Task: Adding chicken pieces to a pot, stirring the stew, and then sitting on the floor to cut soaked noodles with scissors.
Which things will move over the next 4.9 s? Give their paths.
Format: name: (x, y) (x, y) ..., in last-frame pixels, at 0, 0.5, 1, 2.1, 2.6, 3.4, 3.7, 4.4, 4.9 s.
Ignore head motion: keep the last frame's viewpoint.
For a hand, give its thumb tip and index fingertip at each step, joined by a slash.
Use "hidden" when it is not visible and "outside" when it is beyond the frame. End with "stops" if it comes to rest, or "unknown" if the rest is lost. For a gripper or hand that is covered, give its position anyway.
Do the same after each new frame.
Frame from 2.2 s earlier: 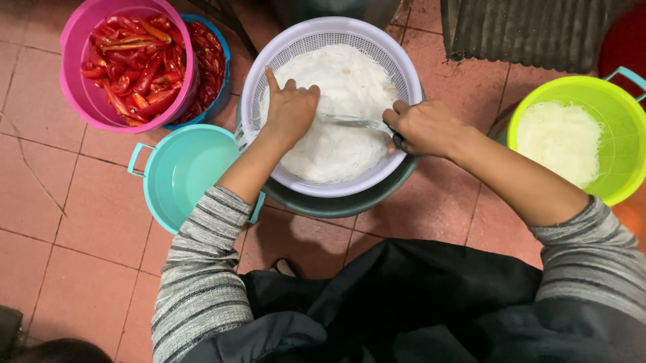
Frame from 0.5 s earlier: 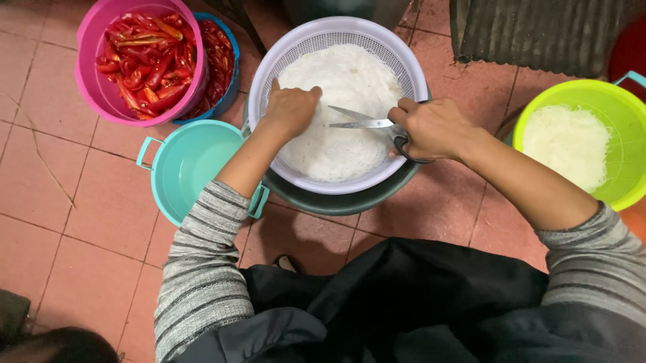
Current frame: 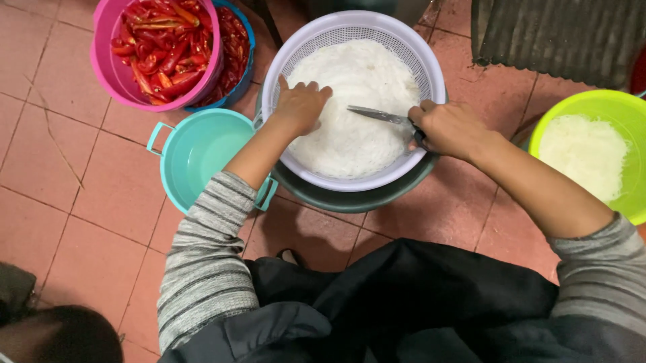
black-handled metal scissors: (400, 120) (399, 129) (394, 132) (360, 160) (357, 173) (377, 176) (381, 176) (373, 160) (396, 161)
left hand: (311, 120)/(326, 96) (285, 161)/(269, 117) (266, 143)/(268, 136) (345, 110)/(347, 107) (348, 114)/(351, 112) (314, 124)/(320, 105) (275, 160)/(274, 131) (327, 114)/(323, 113) (341, 115)/(340, 118)
right hand: (410, 146)/(418, 121) (411, 151)/(419, 128) (407, 154)/(413, 133) (359, 190)/(369, 169) (345, 189)/(364, 189) (370, 196)/(384, 191) (373, 197)/(385, 190) (370, 193)/(388, 174) (396, 194)/(414, 171)

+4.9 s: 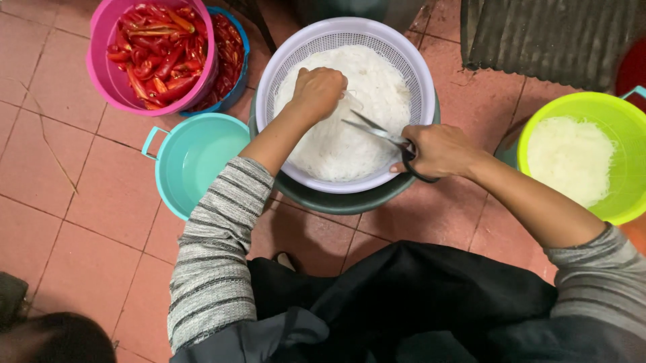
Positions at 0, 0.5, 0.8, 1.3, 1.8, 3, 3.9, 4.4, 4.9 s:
black-handled metal scissors: (394, 139) (422, 114) (432, 114) (430, 113) (428, 119) (439, 120) (448, 98) (445, 102) (446, 105)
left hand: (338, 93)/(338, 97) (296, 90)/(299, 74) (289, 108)/(276, 100) (287, 109)/(280, 109) (279, 119)/(276, 115) (383, 61)/(381, 64) (253, 138)/(239, 133) (283, 133)/(275, 129) (309, 151)/(306, 156)
right hand: (393, 172)/(411, 150) (421, 146)/(439, 123) (430, 145)/(450, 116) (433, 143)/(447, 119) (426, 148)/(444, 124) (436, 155)/(454, 128) (442, 128)/(465, 111) (439, 133)/(459, 110) (440, 137)/(459, 114)

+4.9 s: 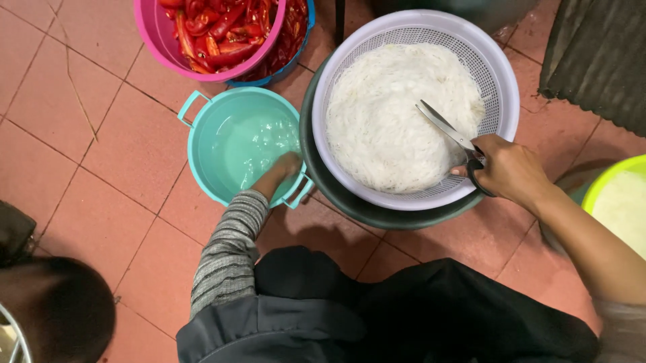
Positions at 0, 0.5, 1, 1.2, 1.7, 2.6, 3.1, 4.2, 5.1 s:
black-handled metal scissors: (462, 141) (445, 149) (440, 153) (429, 157) (414, 148) (391, 165) (416, 169) (431, 160) (425, 154)
left hand: (304, 156)/(299, 160) (269, 151)/(267, 161) (233, 116)/(224, 129) (246, 107)/(243, 120) (363, 90)/(347, 100) (392, 109)/(378, 121) (334, 112)/(336, 113) (270, 159)/(271, 151) (283, 153)/(281, 167)
right hand: (452, 173)/(473, 152) (440, 179)/(454, 153) (435, 182)/(449, 161) (429, 186)/(439, 164) (414, 183)/(423, 150) (396, 194)/(400, 169) (421, 199)/(426, 173) (432, 189)/(438, 160) (425, 182)/(430, 152)

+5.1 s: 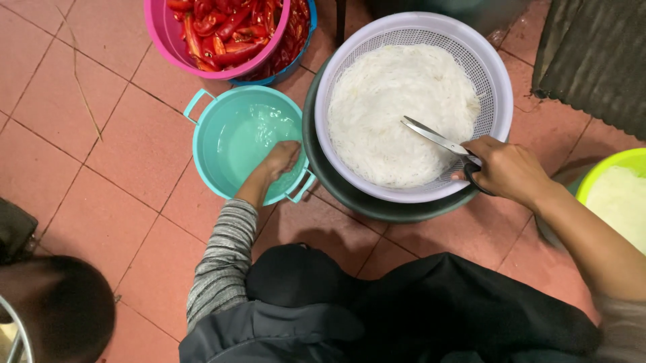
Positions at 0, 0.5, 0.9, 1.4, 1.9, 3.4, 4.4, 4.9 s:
black-handled metal scissors: (456, 148) (463, 145) (473, 136) (463, 139) (473, 135) (342, 92) outside hidden
left hand: (299, 142)/(295, 156) (308, 92)/(296, 108) (362, 83)/(376, 84) (352, 95)/(358, 85) (345, 77)/(352, 71) (338, 143)/(337, 143) (333, 83)/(330, 84) (394, 77)/(397, 79)
right hand: (454, 177)/(461, 147) (461, 174)/(468, 144) (463, 165)/(476, 144) (471, 162)/(479, 143) (480, 161)/(488, 140) (353, 102)/(353, 101) outside unknown

